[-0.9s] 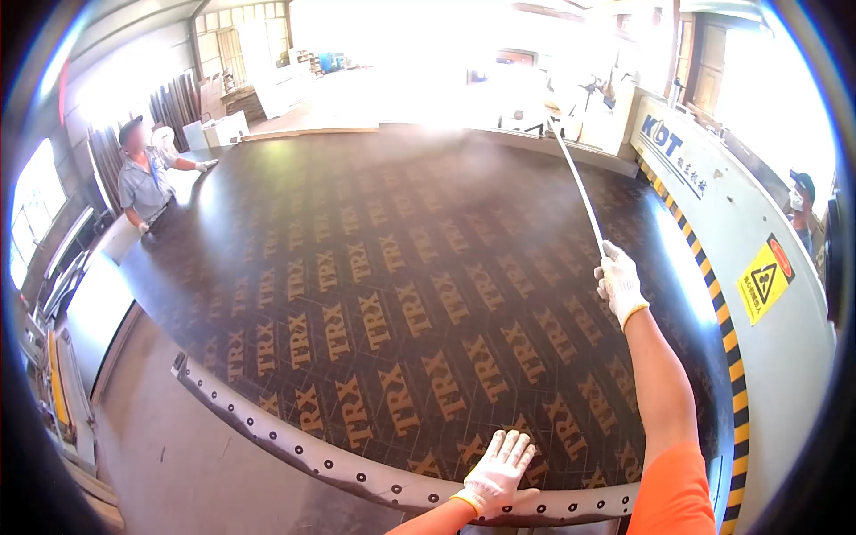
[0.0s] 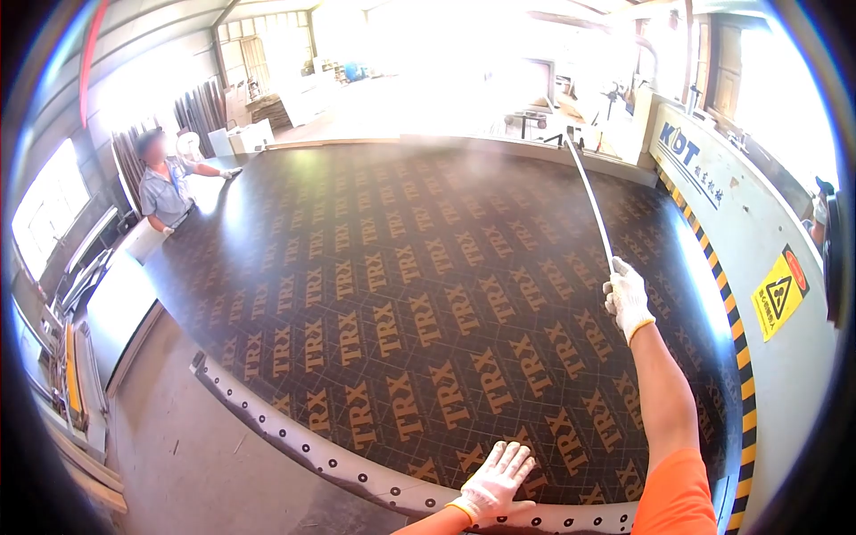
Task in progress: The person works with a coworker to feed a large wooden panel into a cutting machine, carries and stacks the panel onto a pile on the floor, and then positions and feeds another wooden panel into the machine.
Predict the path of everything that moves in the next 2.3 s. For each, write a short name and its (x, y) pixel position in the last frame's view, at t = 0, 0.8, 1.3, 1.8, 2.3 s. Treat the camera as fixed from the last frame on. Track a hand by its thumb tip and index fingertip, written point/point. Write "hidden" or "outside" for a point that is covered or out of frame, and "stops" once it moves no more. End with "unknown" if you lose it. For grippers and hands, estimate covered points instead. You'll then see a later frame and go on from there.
long thin wooden offcut strip: (588, 191) (573, 182) (593, 181) (793, 231) (816, 315)
right hand: (616, 273)/(612, 259) (602, 259)/(597, 246) (630, 271)/(627, 255) unknown

